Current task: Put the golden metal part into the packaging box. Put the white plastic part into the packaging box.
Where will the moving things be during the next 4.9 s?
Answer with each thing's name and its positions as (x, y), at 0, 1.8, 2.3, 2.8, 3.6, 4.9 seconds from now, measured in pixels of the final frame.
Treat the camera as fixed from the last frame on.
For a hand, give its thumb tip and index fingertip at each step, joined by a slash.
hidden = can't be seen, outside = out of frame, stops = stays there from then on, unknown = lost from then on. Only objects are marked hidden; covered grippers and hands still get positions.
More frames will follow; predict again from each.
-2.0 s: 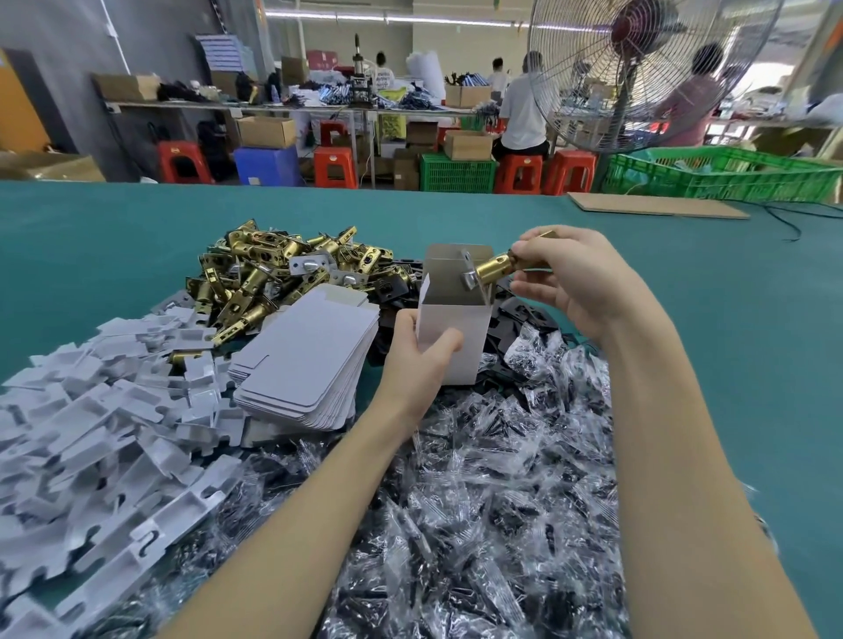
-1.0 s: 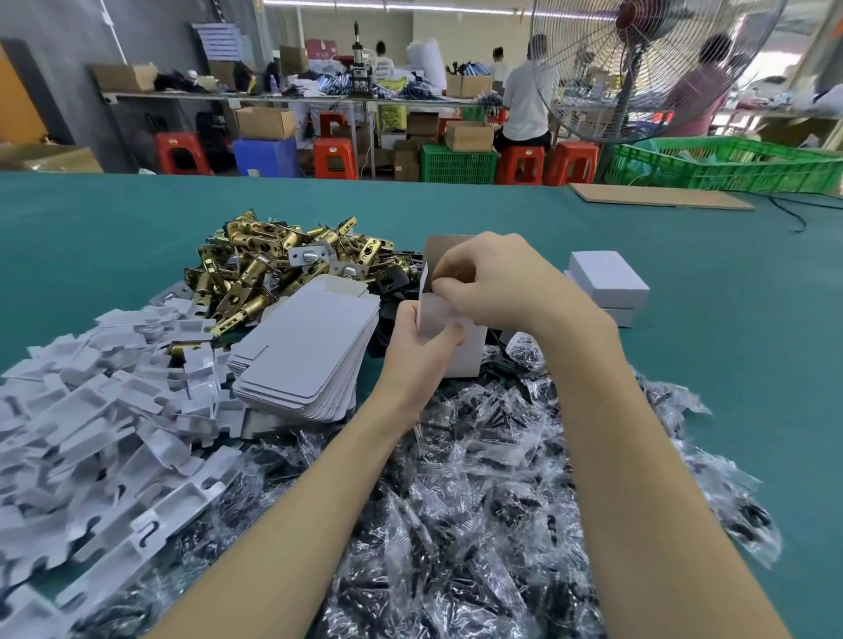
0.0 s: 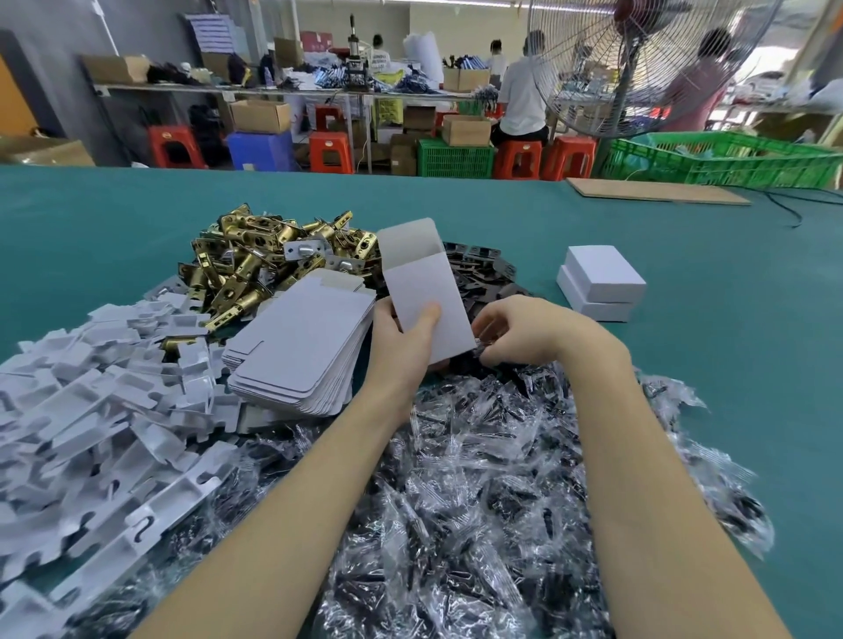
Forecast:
white packaging box: (429, 300) hidden (448, 304) (453, 297) (454, 304) (450, 312)
white plastic part: hidden hidden (488, 223) (484, 213) (464, 272) hidden
right hand: (479, 360)/(466, 338) (193, 343)/(195, 358) (511, 210)/(499, 209) (510, 215)/(509, 181) (479, 250)/(463, 259) (517, 293)/(504, 296)

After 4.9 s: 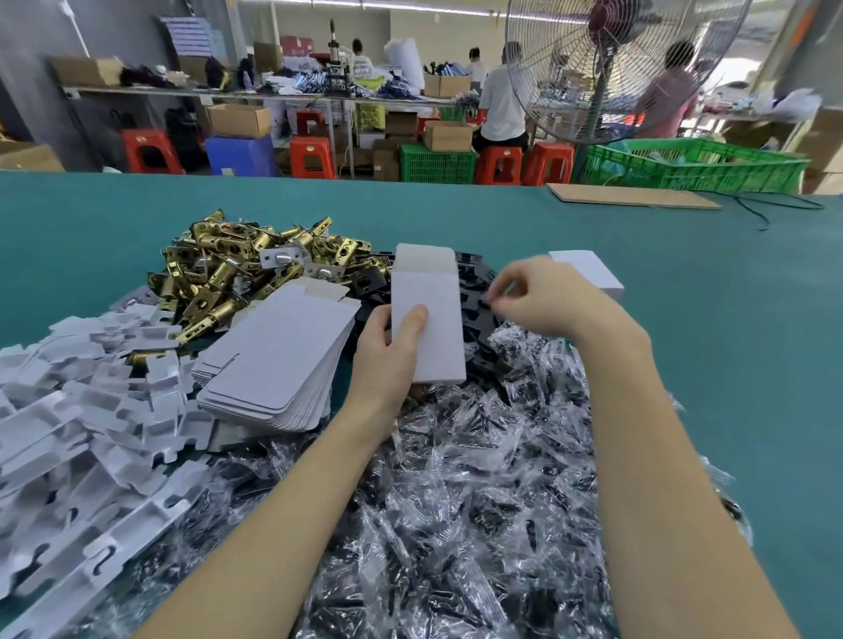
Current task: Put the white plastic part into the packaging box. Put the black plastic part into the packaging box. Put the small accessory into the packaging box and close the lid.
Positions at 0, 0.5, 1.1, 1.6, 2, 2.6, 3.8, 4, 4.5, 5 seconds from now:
white packaging box: (429, 320) (414, 312) (425, 315) (438, 321) (440, 327) (447, 334) (432, 314) (434, 313) (447, 318) (451, 321)
black plastic plate: hidden hidden (509, 276) (465, 251) (441, 269) hidden hidden hidden hidden hidden
small clear accessory bag: hidden hidden hidden hidden hidden hidden (470, 398) (478, 360) (480, 255) (453, 279)
left hand: (418, 303)/(417, 303) (405, 300)/(400, 300) (417, 303)/(414, 303) (429, 308)/(427, 312) (411, 294)/(433, 314) (423, 297)/(434, 326) (435, 305)/(426, 311) (434, 314)/(428, 318) (452, 334)/(437, 320) (458, 337)/(440, 318)
right hand: (497, 300)/(484, 303) (483, 380)/(466, 340) (524, 287)/(510, 263) (474, 243)/(470, 237) (458, 252)/(441, 258) (465, 277)/(448, 297) (468, 384)/(471, 386) (493, 330)/(487, 335) (530, 235)/(494, 235) (475, 262)/(449, 261)

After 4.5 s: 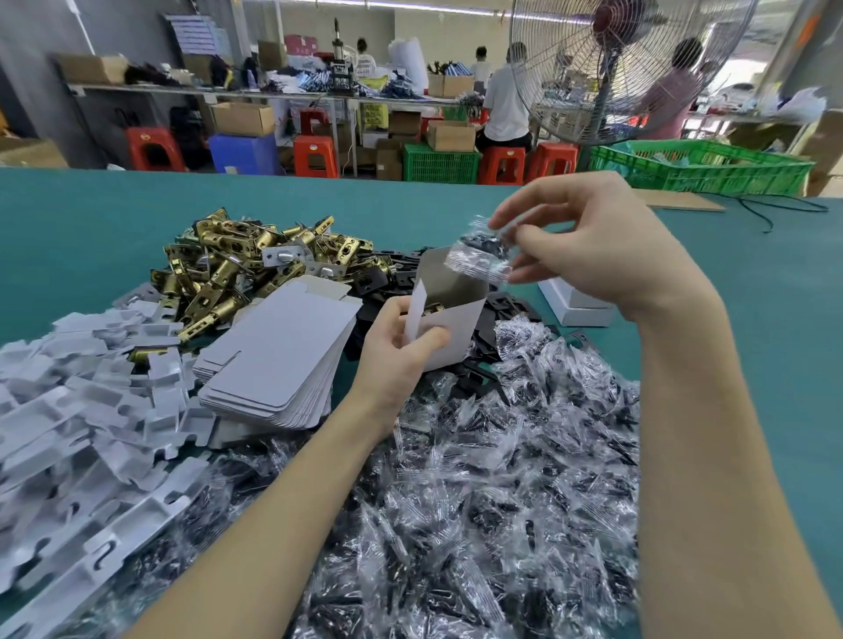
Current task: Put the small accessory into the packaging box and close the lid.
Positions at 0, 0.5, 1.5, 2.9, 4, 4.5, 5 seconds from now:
white packaging box: (448, 318) (451, 321) (417, 296) (419, 327) (428, 329) (426, 333) (424, 335)
small clear accessory bag: (481, 254) (454, 279) hidden hidden hidden hidden hidden
left hand: (452, 333)/(438, 319) (459, 337)/(441, 318) (422, 307)/(410, 290) (415, 325)/(414, 300) (405, 282)/(423, 301) (398, 293)/(401, 263) (414, 269)/(413, 276)
right hand: (531, 235)/(495, 235) (476, 261)/(449, 261) (412, 385)/(409, 364) (446, 346)/(437, 341) (460, 266)/(447, 271) (440, 296)/(428, 285) (445, 280)/(433, 280)

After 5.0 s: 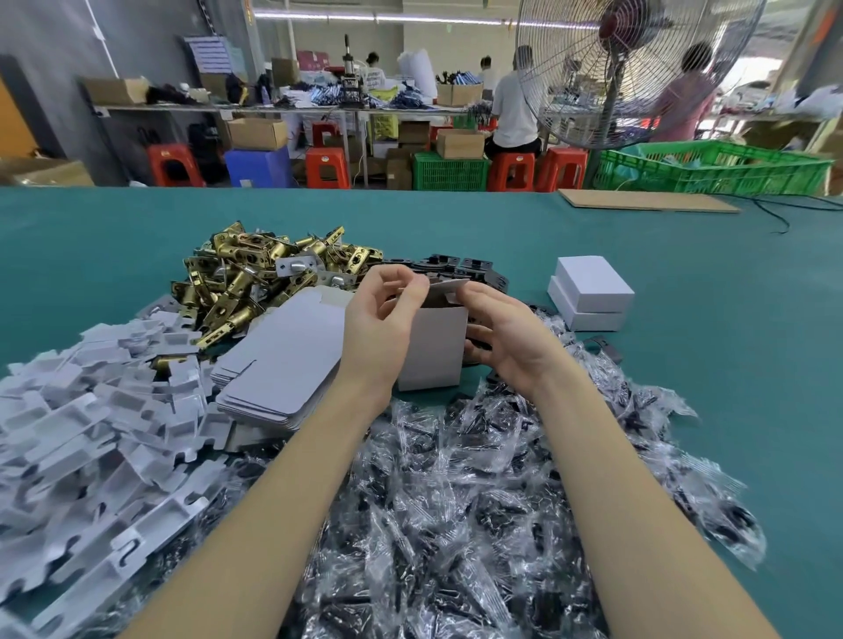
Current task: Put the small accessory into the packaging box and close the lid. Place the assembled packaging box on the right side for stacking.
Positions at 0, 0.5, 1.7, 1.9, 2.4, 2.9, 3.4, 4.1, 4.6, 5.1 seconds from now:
white packaging box: (432, 341) (430, 343) (435, 346) (430, 342) (425, 349) (425, 345) (428, 346) (435, 327) (431, 314) (505, 263)
left hand: (422, 277)/(420, 284) (420, 295)/(424, 288) (406, 299)/(427, 303) (395, 290)/(409, 287) (401, 290)/(416, 299) (392, 279)/(415, 300) (406, 300)/(397, 295) (429, 302)/(423, 303) (424, 308)/(415, 323) (446, 313)/(447, 318)
right hand: (452, 287)/(440, 288) (447, 281)/(440, 286) (440, 297)/(430, 294) (442, 288)/(427, 288) (423, 287)/(414, 292) (426, 281)/(418, 288) (441, 292)/(416, 296) (445, 287)/(444, 290) (418, 353)/(447, 277) (495, 287)/(529, 243)

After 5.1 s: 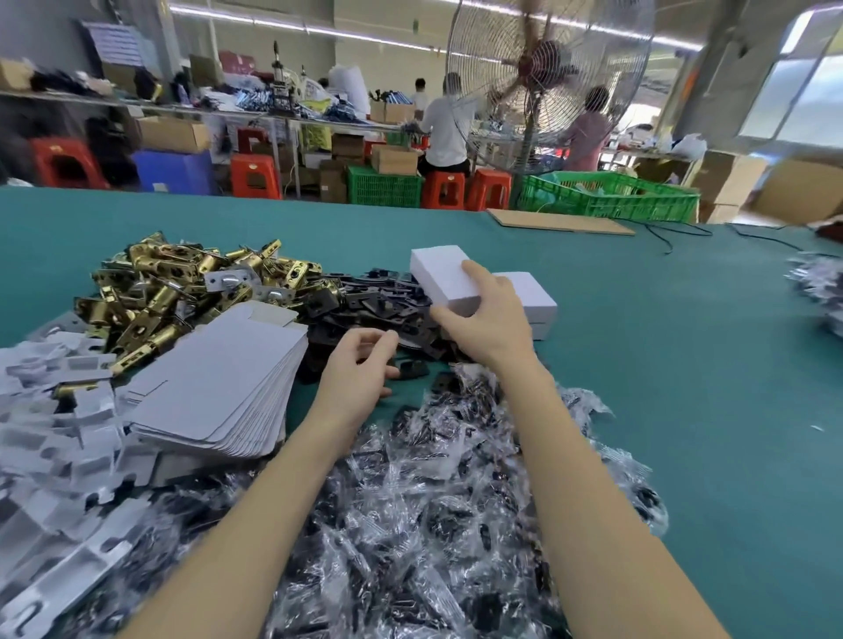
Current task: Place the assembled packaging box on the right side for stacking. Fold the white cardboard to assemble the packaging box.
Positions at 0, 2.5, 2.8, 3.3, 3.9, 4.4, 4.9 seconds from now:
white packaging box: (445, 278) (527, 279) stops
white cardboard box blank: (219, 368) (272, 320) (392, 300) (373, 301) (368, 308) (389, 314) (384, 301)
left hand: (388, 326)/(390, 332) (373, 355)/(384, 364) (328, 328)/(356, 332) (335, 292)/(370, 286) (353, 291)/(396, 297) (391, 305)/(390, 294) (426, 333)/(388, 295)
right hand: (434, 300)/(465, 259) (330, 295)/(314, 297) (433, 285)/(423, 280) (403, 305)/(410, 296) (360, 287)/(371, 251) (374, 280)/(427, 284) (357, 288)/(412, 292)

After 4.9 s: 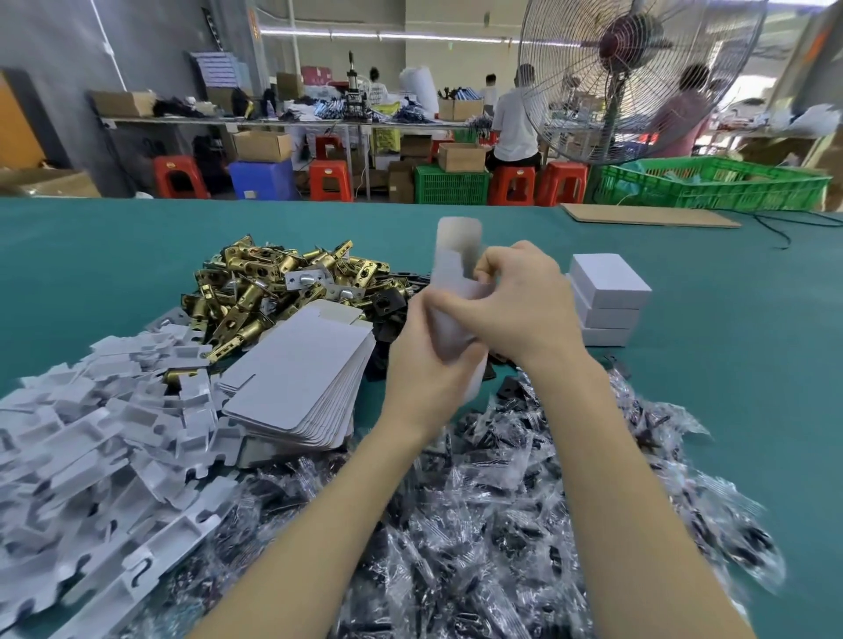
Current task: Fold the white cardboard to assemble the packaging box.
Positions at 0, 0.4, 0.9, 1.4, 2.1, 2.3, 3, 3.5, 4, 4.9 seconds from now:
white cardboard box blank: (456, 303) (460, 315) (469, 312) (466, 312) (450, 323) (446, 324) (448, 340) (447, 339) (444, 340) (446, 361)
left hand: (497, 337)/(459, 296) (469, 323)/(459, 300) (465, 303)/(455, 286) (450, 299)/(445, 279) (426, 270)/(412, 239) (416, 274)/(416, 240) (438, 268)/(448, 269) (430, 280)/(446, 271) (431, 279)/(443, 272) (450, 336)/(459, 305)
right hand: (428, 289)/(484, 294) (477, 270)/(486, 245) (487, 267)/(503, 242) (486, 272)/(488, 244) (465, 286)/(469, 272) (460, 289)/(461, 277) (465, 296)/(460, 277) (461, 290)/(482, 262) (466, 275)/(456, 265) (457, 307)/(453, 303)

